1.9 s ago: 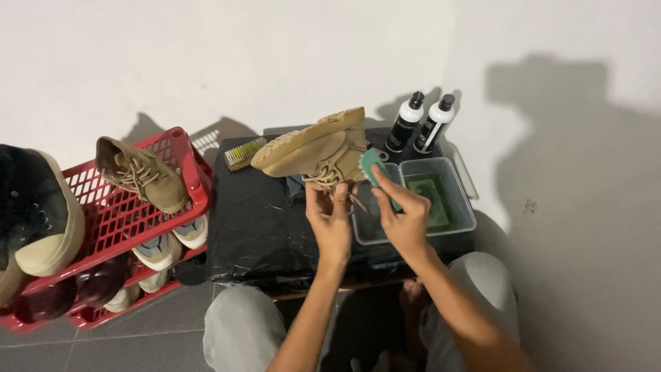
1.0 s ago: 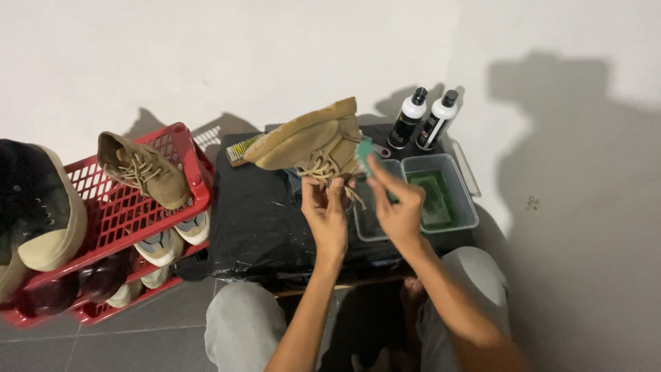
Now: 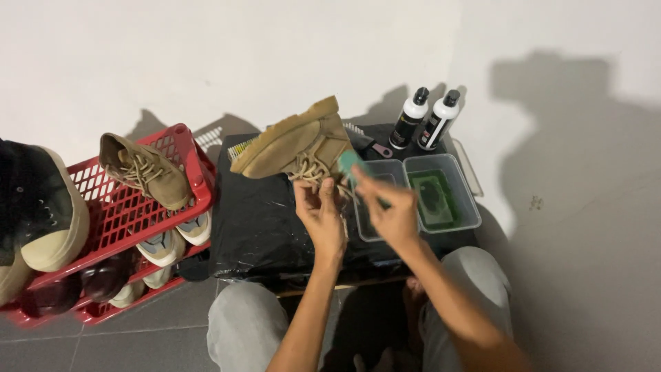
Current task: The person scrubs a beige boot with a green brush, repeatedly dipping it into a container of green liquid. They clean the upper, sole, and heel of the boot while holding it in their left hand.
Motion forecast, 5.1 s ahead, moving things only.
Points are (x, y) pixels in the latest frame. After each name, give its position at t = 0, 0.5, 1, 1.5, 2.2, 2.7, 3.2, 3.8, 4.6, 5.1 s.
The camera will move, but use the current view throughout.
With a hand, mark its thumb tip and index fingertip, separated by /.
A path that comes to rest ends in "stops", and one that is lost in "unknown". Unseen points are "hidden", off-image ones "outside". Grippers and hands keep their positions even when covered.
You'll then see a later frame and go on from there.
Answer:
beige lace-up boot: (302, 146) (305, 146) (309, 139) (317, 139) (308, 138) (315, 142) (305, 138) (313, 140) (294, 146) (305, 140)
green scrub brush with white bristles: (357, 172) (359, 177) (389, 160) (379, 207) (407, 152) (357, 172) (361, 160) (359, 160) (341, 166) (335, 172)
left hand: (328, 178)/(321, 193) (332, 175)/(325, 191) (301, 167)/(307, 177) (299, 169)/(311, 181) (314, 167)/(306, 181) (335, 179)/(322, 190) (323, 173)/(313, 182) (329, 182)/(320, 191) (311, 174)/(306, 189) (325, 178)/(316, 189)
right hand: (361, 185)/(353, 171) (372, 175)/(366, 158) (390, 174)/(385, 157) (380, 212)/(374, 208) (408, 161)/(402, 140) (361, 182)/(352, 164) (361, 174)/(352, 159) (360, 175)/(351, 158) (359, 174)/(348, 154) (338, 187)/(325, 172)

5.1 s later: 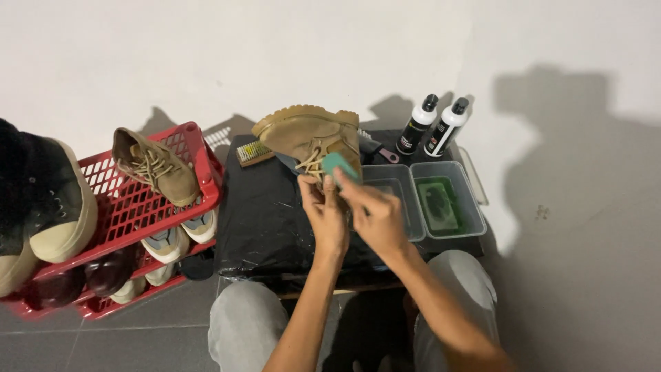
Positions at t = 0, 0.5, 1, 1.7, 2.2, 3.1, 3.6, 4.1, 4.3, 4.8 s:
beige lace-up boot: (315, 141) (314, 144) (298, 147) (327, 149) (279, 177) (284, 186) (283, 209) (285, 211) (300, 205) (302, 207)
green scrub brush with white bristles: (344, 173) (364, 158) (340, 173) (401, 148) (384, 197) (392, 191) (398, 183) (350, 218) (351, 212) (350, 204)
left hand: (333, 179)/(324, 189) (329, 178)/(322, 189) (312, 177)/(308, 192) (306, 174)/(307, 187) (297, 179)/(310, 194) (308, 181)/(321, 190) (289, 185)/(305, 195) (283, 196)/(308, 199) (286, 195)/(311, 199) (290, 199)/(314, 198)
right hand: (347, 188)/(334, 172) (370, 175)/(358, 156) (373, 170)/(362, 147) (400, 157)/(397, 137) (390, 203)/(381, 196) (396, 201)/(391, 195) (402, 196)/(394, 182) (358, 229)/(340, 218) (359, 222)/(344, 218) (360, 214)/(345, 204)

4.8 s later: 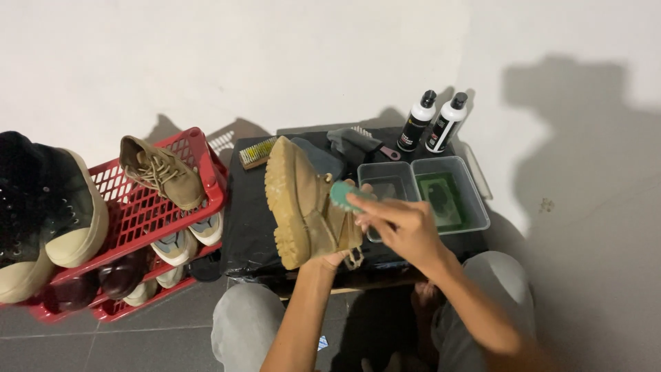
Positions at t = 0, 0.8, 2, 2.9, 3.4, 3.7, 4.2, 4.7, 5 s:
beige lace-up boot: (306, 205) (302, 201) (307, 191) (311, 193) (303, 197) (302, 196) (314, 199) (323, 200) (344, 198)
green scrub brush with white bristles: (352, 200) (334, 237) (346, 206) (357, 194) (346, 218) (410, 166) (390, 176) (404, 169) (424, 157)
left hand: (294, 197)/(317, 196) (300, 188)/(321, 180) (310, 191)/(333, 175) (320, 177)/(336, 183) (310, 179)/(330, 192) (324, 176)/(342, 180) (333, 188)/(348, 190) (335, 194)/(349, 194) (340, 196)/(354, 195)
right hand: (362, 210)/(347, 201) (349, 246)/(330, 243) (360, 222)/(340, 208) (366, 206)/(351, 192) (359, 227)/(343, 216) (420, 177)/(407, 155) (366, 197)/(365, 182) (377, 185)/(396, 195) (394, 173)/(414, 183)

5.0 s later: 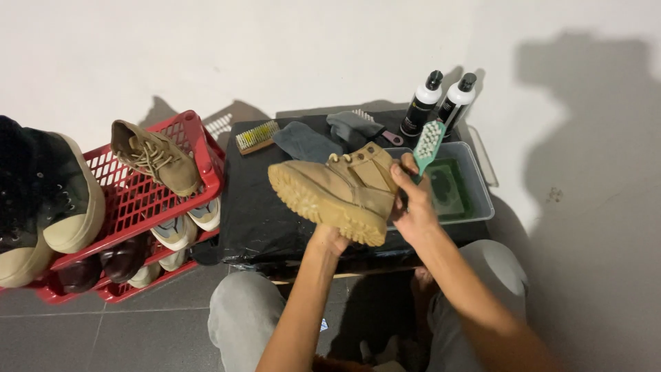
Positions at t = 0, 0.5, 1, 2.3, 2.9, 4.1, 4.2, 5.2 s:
beige lace-up boot: (341, 190) (392, 161) (344, 159) (316, 146) (313, 148) (319, 147) (316, 144) (295, 177)
green scrub brush with white bristles: (428, 148) (478, 135) (443, 123) (413, 147) (358, 173) (384, 154) (366, 166) (399, 198)
left hand: (337, 187)/(352, 186) (323, 178)/(364, 178) (333, 169)/(340, 170) (326, 162)/(286, 152) (326, 161)/(285, 158) (325, 161)/(284, 158) (324, 151)/(279, 157) (274, 195)/(320, 167)
right hand: (395, 165)/(416, 175) (444, 140)/(461, 154) (461, 127)/(426, 146) (418, 162)/(412, 141) (365, 190)/(352, 179) (391, 165)/(380, 151) (378, 182)/(369, 177) (405, 205)/(397, 201)

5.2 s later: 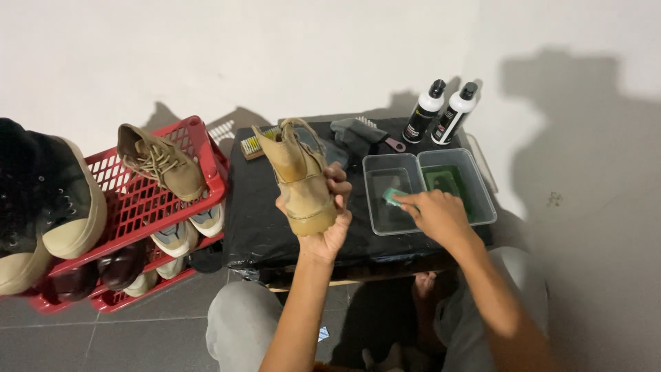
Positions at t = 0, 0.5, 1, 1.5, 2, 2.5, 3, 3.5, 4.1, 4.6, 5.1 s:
beige lace-up boot: (299, 178) (309, 162) (337, 161) (332, 162) (342, 165) (346, 166) (333, 162) (333, 155) (365, 164) (390, 163) (385, 166)
green scrub brush with white bristles: (400, 199) (411, 176) (398, 179) (388, 176) (389, 184) (391, 192) (382, 197) (413, 144) (442, 136) (466, 138) (460, 138)
left hand: (279, 195)/(323, 168) (292, 179)/(321, 163) (323, 171)/(325, 166) (332, 164)/(306, 167) (319, 174)/(336, 174) (322, 173)/(339, 173) (316, 167)/(322, 166) (341, 172)/(289, 160) (370, 186)/(331, 163) (358, 181)/(328, 148) (348, 180)/(325, 148)
right hand: (406, 205)/(398, 203) (418, 190)/(410, 176) (408, 190)/(398, 184) (397, 187)/(386, 187) (401, 193)/(390, 199) (395, 199)/(387, 203) (393, 205)/(380, 212) (422, 155)/(410, 164) (403, 155)/(420, 150) (426, 151)/(445, 156) (416, 153)/(438, 159)

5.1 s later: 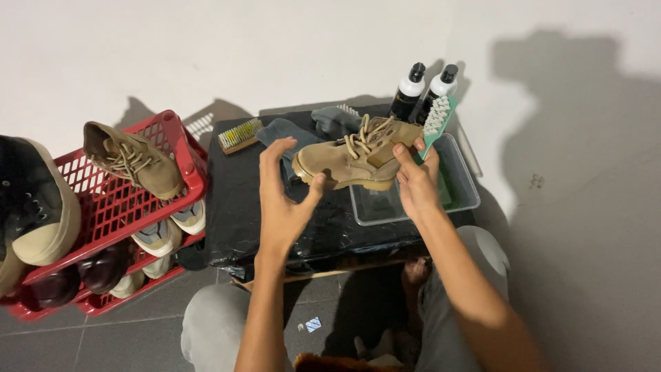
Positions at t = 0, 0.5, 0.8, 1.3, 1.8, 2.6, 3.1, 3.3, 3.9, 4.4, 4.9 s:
beige lace-up boot: (362, 156) (354, 161) (349, 168) (346, 173) (290, 119) (325, 136) (342, 142) (344, 145) (349, 148) (344, 147) (337, 147)
green scrub brush with white bristles: (438, 124) (424, 123) (414, 125) (423, 128) (387, 179) (418, 140) (369, 155) (385, 143) (371, 163) (388, 138) (376, 148)
left hand: (322, 172)/(296, 139) (338, 194)/(311, 148) (336, 204)/(307, 155) (336, 207)/(313, 174) (310, 154)/(282, 147) (329, 171)/(296, 151) (351, 176)/(324, 162) (354, 179)/(327, 164) (356, 184)/(324, 164) (354, 183)/(324, 166) (345, 180)/(318, 167)
right hand: (394, 142)/(417, 146) (381, 146)/(404, 148) (371, 154)/(400, 154) (390, 152)/(409, 157) (393, 183)/(391, 184) (433, 156)/(427, 136) (382, 173)/(367, 164) (390, 163)/(377, 154) (383, 176)/(375, 183) (392, 153)/(387, 138) (386, 162)/(378, 150)

